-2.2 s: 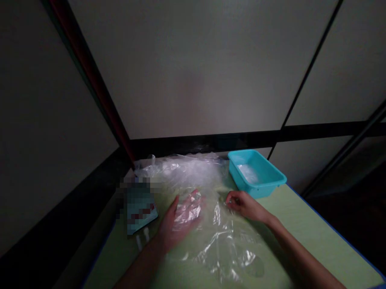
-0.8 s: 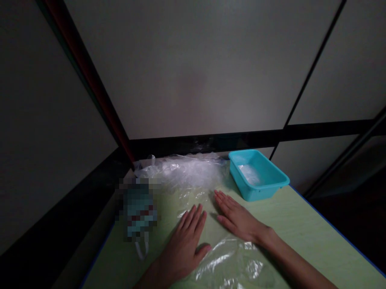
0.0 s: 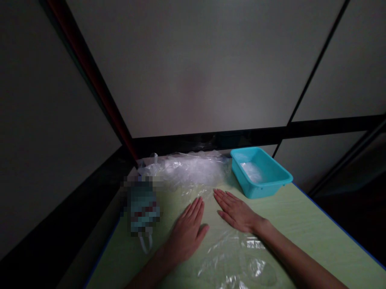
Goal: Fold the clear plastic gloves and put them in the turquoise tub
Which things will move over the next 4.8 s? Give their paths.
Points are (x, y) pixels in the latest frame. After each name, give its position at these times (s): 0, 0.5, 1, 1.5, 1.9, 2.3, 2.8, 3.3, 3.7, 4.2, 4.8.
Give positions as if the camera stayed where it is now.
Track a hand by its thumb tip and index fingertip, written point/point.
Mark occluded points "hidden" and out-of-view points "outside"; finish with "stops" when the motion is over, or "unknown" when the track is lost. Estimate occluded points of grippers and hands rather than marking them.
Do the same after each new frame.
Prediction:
clear plastic glove: (220, 238) (219, 239) (216, 239) (215, 236) (215, 232) (215, 232) (219, 241) (219, 239) (218, 240) (216, 244) (218, 240)
left hand: (205, 227)/(206, 204) (196, 225)/(195, 203) (187, 216)/(192, 209) (184, 213)/(187, 214) (182, 214)/(185, 215) (182, 216)/(185, 217) (183, 215)/(186, 214) (211, 229)/(214, 205) (214, 234)/(214, 208) (201, 233)/(207, 210) (196, 234)/(199, 208)
right hand: (219, 213)/(212, 196) (220, 210)/(214, 194) (223, 203)/(217, 195) (225, 200)/(219, 196) (225, 199)/(219, 194) (227, 198)/(222, 197) (243, 214)/(219, 198) (223, 239)/(212, 208) (220, 241)/(214, 203) (221, 244)/(213, 208) (227, 235)/(222, 202)

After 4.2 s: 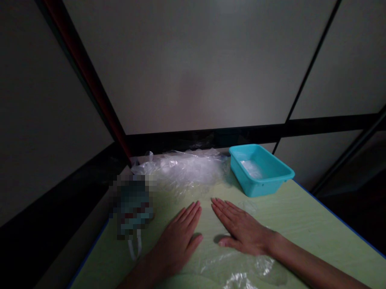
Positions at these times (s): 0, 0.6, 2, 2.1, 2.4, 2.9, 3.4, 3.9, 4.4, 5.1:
clear plastic glove: (215, 247) (217, 243) (220, 238) (220, 238) (221, 241) (220, 242) (220, 243) (226, 241) (227, 242) (224, 231)
left hand: (198, 236)/(205, 210) (193, 238)/(196, 208) (187, 225)/(195, 211) (187, 225)/(194, 211) (201, 254)/(215, 224) unknown
right hand: (220, 247)/(211, 208) (227, 237)/(220, 201) (231, 216)/(220, 200) (231, 216)/(221, 200) (228, 238)/(215, 207) unknown

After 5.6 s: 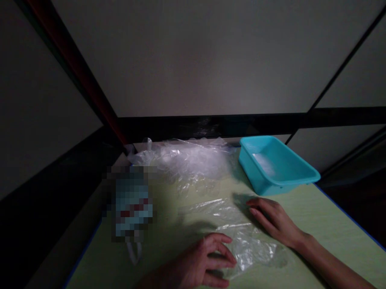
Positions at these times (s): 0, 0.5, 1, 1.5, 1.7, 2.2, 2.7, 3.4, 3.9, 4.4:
clear plastic glove: (232, 234) (234, 236) (238, 241) (235, 230) (235, 229) (235, 230) (235, 232) (234, 237) (230, 243) (238, 251)
left hand: (211, 243)/(231, 243) (208, 239)/(229, 245) outside/(239, 259) outside/(259, 269) outside/(260, 274) outside/(254, 264) outside/(260, 271) outside/(237, 248) outside unknown
right hand: (252, 211)/(247, 211) (250, 210)/(245, 210) (238, 236)/(224, 207) (237, 222)/(232, 194) (240, 219)/(235, 192) (244, 217)/(237, 192) (242, 246)/(228, 213) (246, 238)/(233, 205) (241, 233)/(230, 207) (242, 249)/(224, 225)

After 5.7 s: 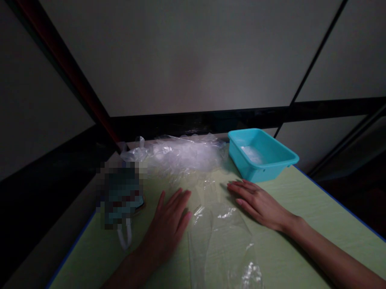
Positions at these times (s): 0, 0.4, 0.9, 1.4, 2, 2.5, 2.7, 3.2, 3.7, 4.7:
left hand: (188, 212)/(193, 195) (186, 209)/(188, 195) (188, 211)/(192, 199) (186, 206)/(189, 188) (188, 208)/(192, 196) (188, 207)/(208, 206) (189, 206)/(208, 206) (188, 207)/(209, 206) (191, 190)/(214, 202) (193, 196)/(218, 204)
right hand: (237, 201)/(226, 187) (235, 203)/(225, 190) (234, 205)/(224, 191) (232, 204)/(223, 189) (232, 203)/(222, 189) (231, 203)/(221, 214) (231, 202)/(220, 213) (232, 206)/(222, 220) (235, 194)/(226, 216) (237, 259)/(237, 262)

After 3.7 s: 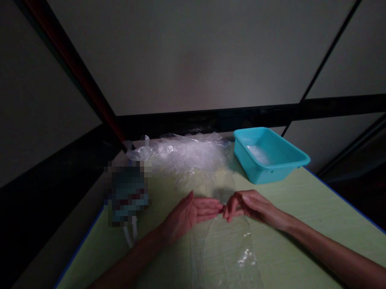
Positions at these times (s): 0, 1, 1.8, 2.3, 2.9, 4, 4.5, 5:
clear plastic glove: (221, 227) (220, 231) (220, 235) (221, 236) (218, 231) (221, 234) (222, 235) (222, 240)
left hand: (195, 190)/(219, 203) (197, 197)/(223, 205) (193, 188)/(220, 206) (194, 187)/(220, 206) (195, 189)/(219, 207) (214, 234)/(222, 206) (201, 250)/(208, 210) (201, 266)/(212, 222)
right hand: (241, 196)/(231, 218) (244, 264)/(243, 267) outside outside (265, 253)/(263, 256) (263, 266)/(264, 266) (261, 282)/(249, 275) (253, 267)/(248, 269)

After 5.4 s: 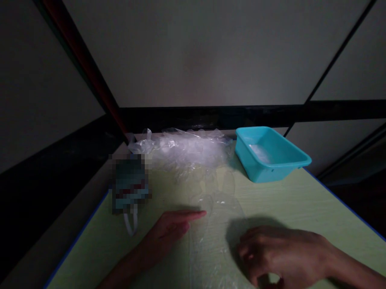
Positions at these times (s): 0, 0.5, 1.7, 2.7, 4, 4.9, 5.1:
clear plastic glove: (218, 228) (218, 227) (216, 209) (216, 212) stops
left hand: (190, 221)/(203, 213) (196, 227)/(207, 220) outside/(210, 222) (201, 260)/(221, 246) (197, 200)/(214, 212) (200, 190)/(216, 195) (199, 189)/(216, 193)
right hand: outside outside (257, 225)/(261, 227) (247, 260)/(222, 230) (242, 220)/(223, 230) (242, 219)/(227, 200) (241, 218)/(226, 197)

